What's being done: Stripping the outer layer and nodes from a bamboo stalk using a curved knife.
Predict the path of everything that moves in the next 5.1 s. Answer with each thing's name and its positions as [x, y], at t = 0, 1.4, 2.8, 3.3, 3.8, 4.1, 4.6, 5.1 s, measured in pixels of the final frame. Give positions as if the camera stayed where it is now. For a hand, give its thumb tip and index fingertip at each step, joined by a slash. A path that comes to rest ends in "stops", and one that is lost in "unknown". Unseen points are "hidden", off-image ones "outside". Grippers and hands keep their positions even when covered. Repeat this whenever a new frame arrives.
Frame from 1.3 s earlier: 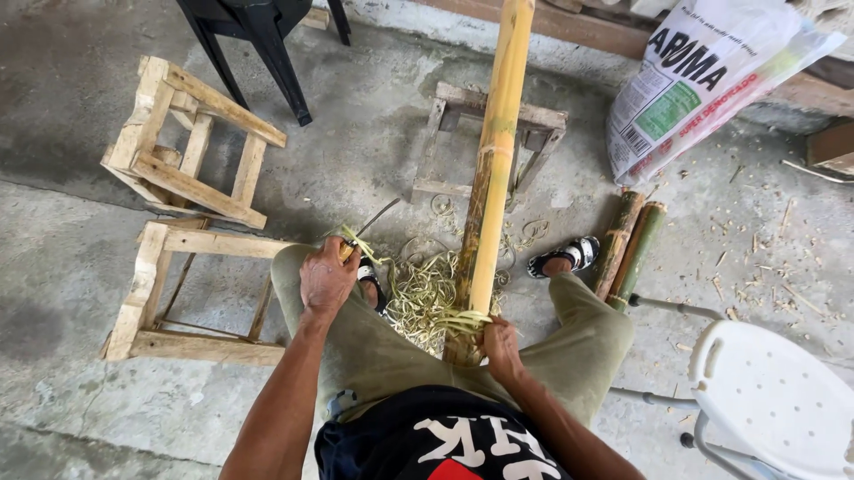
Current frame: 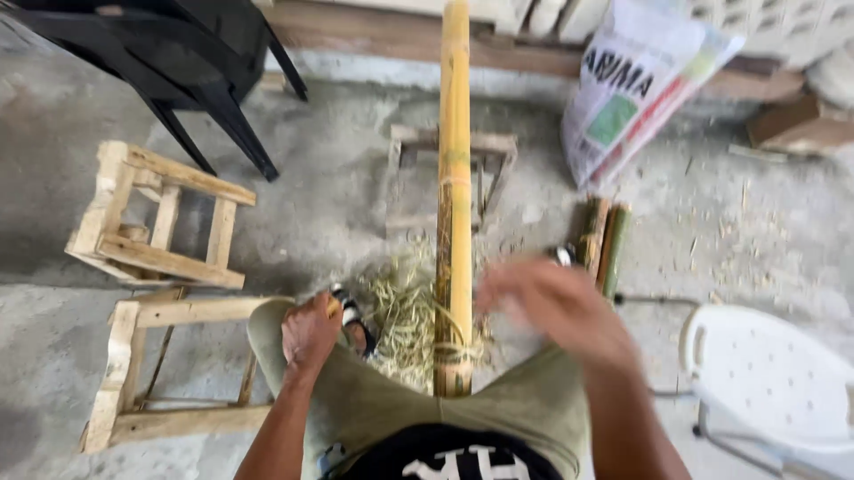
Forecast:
curved knife: [342, 301] [446, 221] [446, 309] [455, 170] [456, 189] [456, 220] [441, 339] [451, 180]
left hand: [336, 309]/[326, 314] [431, 228]/[417, 244] [434, 311]/[419, 318] [447, 175]/[431, 186] [452, 191]/[431, 200] [447, 224]/[429, 231] [433, 334]/[414, 337] [443, 184]/[426, 195]
right hand: [518, 304]/[490, 288] [469, 218]/[474, 215] [467, 316]/[481, 324] [469, 169]/[481, 179] [467, 195]/[485, 204] [478, 221]/[489, 235] [464, 347]/[474, 356] [467, 181]/[477, 190]

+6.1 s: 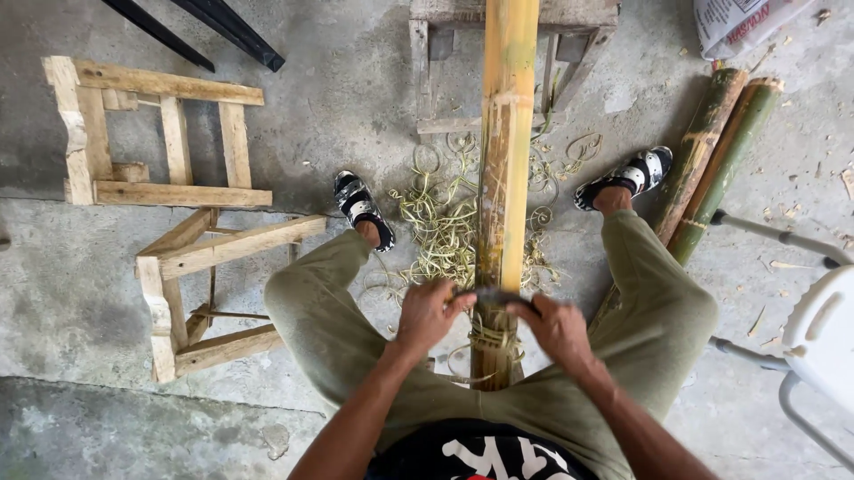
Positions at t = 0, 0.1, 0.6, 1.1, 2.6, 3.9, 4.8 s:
curved knife: [486, 295] [490, 239] [508, 96] [496, 255] [486, 298] [486, 285] [502, 113]
left hand: [473, 300]/[450, 302] [476, 246]/[453, 254] [499, 103]/[473, 112] [486, 261]/[464, 261] [471, 303]/[450, 307] [472, 286]/[456, 290] [486, 125]/[469, 136]
right hand: [516, 307]/[533, 318] [521, 249]/[536, 261] [535, 101]/[558, 108] [530, 265]/[545, 275] [513, 313]/[534, 325] [517, 295]/[535, 305] [531, 114]/[554, 121]

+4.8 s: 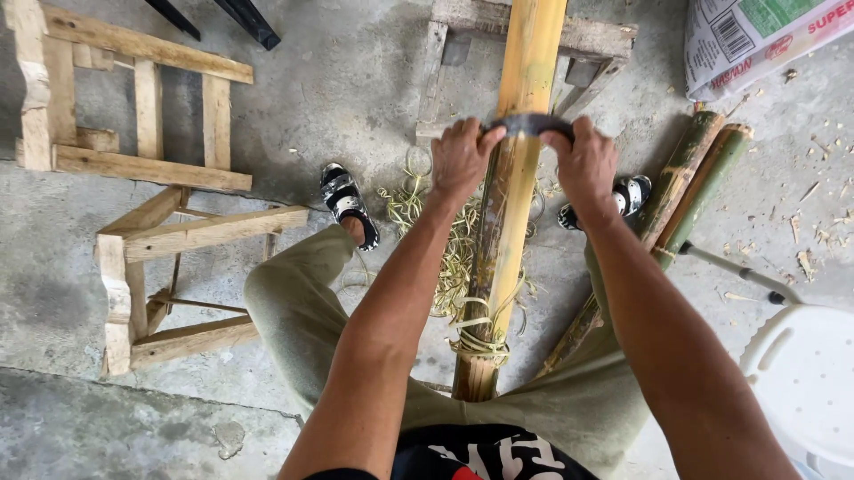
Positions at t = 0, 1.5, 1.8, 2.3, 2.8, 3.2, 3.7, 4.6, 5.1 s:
curved knife: [518, 123] [515, 135] [497, 230] [484, 268] [535, 77] [519, 178] [481, 327] [289, 221] [286, 225]
bunch of curly bamboo shavings: hidden hidden hidden hidden [483, 338] [483, 338] [483, 338] [461, 317] [497, 345]
left hand: [502, 132]/[480, 141] [498, 142]/[476, 147] [482, 235]/[464, 235] [464, 276]/[442, 282] [522, 81]/[491, 80] [505, 185]/[478, 184] [467, 334]/[442, 333] [280, 276]/[297, 291] [281, 279]/[296, 302]
right hand: [548, 127]/[569, 137] [546, 143]/[570, 158] [529, 243]/[549, 254] [509, 281]/[527, 282] [553, 88]/[580, 96] [549, 193]/[570, 201] [508, 342]/[527, 344] [466, 313]/[456, 316] [510, 332]/[501, 332]

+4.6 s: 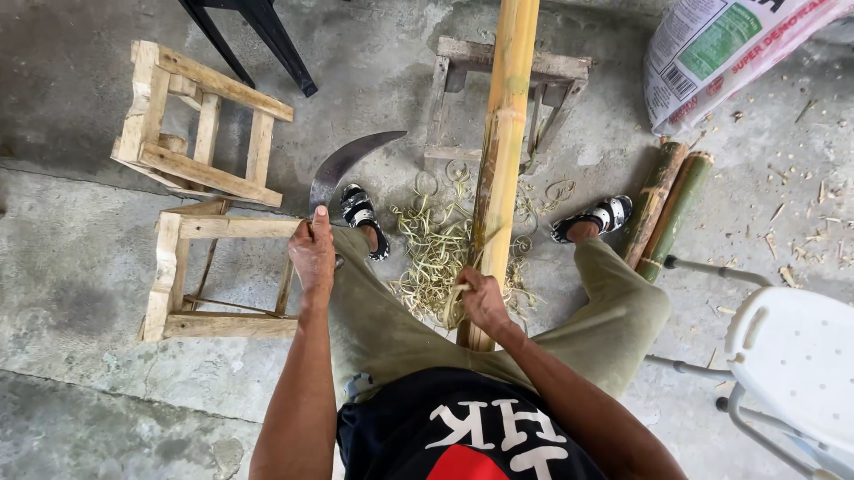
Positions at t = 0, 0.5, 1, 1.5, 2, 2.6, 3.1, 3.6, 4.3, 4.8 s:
curved knife: [334, 167] [333, 164] [333, 163] [334, 158] [362, 169] [365, 172] [492, 159] [504, 115] [480, 248] [500, 151]
bunch of curly bamboo shavings: [460, 293] [492, 313] [586, 225] hidden hidden hidden hidden hidden hidden hidden
left hand: [321, 206]/[329, 232] [323, 205]/[329, 235] [325, 205]/[329, 240] [323, 200]/[335, 229] [347, 203]/[346, 228] [350, 199]/[348, 226] [478, 164]/[460, 179] [492, 115]/[473, 128] [469, 251]/[447, 259] [486, 152]/[468, 165]
right hand: [465, 284]/[456, 285] [503, 291]/[495, 297] [604, 240]/[627, 232] [472, 271]/[517, 261] [465, 273]/[506, 272] [496, 271]/[484, 268] [532, 153]/[537, 145] [526, 123]/[536, 132] [507, 254]/[524, 270] [522, 156]/[529, 166]

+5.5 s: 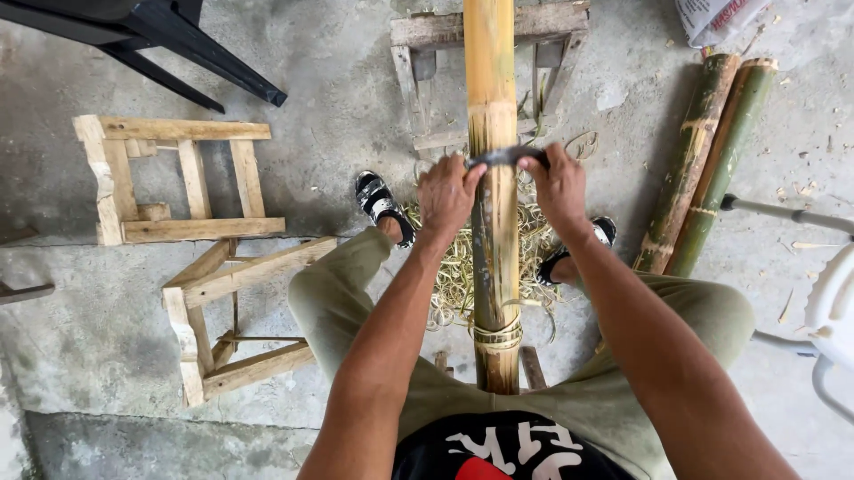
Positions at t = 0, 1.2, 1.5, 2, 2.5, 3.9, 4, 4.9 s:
curved knife: [496, 156] [503, 90] [506, 163] [495, 325] [491, 95] [486, 86] [487, 82] [476, 298]
left hand: [482, 167]/[464, 177] [488, 97]/[471, 101] [491, 180]/[474, 169] [484, 336]/[475, 328] [477, 110]/[461, 108] [471, 96]/[457, 103] [473, 91]/[455, 91] [458, 303]/[443, 304]
right hand: [525, 160]/[542, 165] [524, 92]/[544, 96] [529, 174]/[548, 173] [526, 341]/[544, 342] [517, 97]/[538, 102] [516, 86]/[532, 96] [506, 90]/[536, 90] [504, 310]/[517, 316]

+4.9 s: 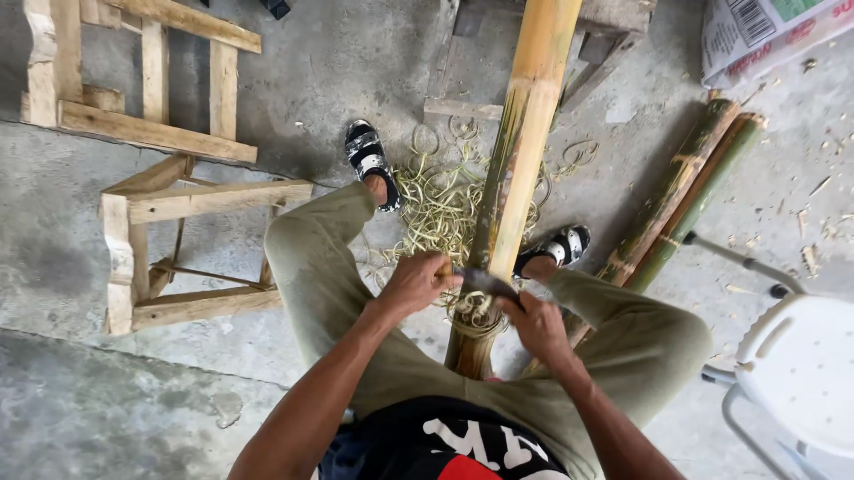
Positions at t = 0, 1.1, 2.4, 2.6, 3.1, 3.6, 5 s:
curved knife: [478, 280] [531, 141] [361, 190] [308, 182] [333, 187] [355, 193] [347, 220]
long, partly peeled yellow bamboo stalk: [526, 120] [526, 120] [526, 120] [526, 120] [526, 120] [526, 120] [532, 97]
bunch of curly bamboo shavings: [475, 316] [475, 316] [475, 316] [474, 317] [504, 292] hidden hidden
left hand: [461, 282]/[443, 280] [510, 150]/[493, 137] [342, 254]/[338, 256] [300, 249]/[314, 255] [330, 236]/[326, 248] [349, 232]/[342, 234] [364, 296]/[340, 296]
right hand: [504, 297]/[514, 304] [556, 156]/[575, 173] [475, 348]/[490, 298] [481, 326]/[476, 315] [515, 299]/[510, 286] [460, 312]/[459, 305] [468, 259]/[513, 255]

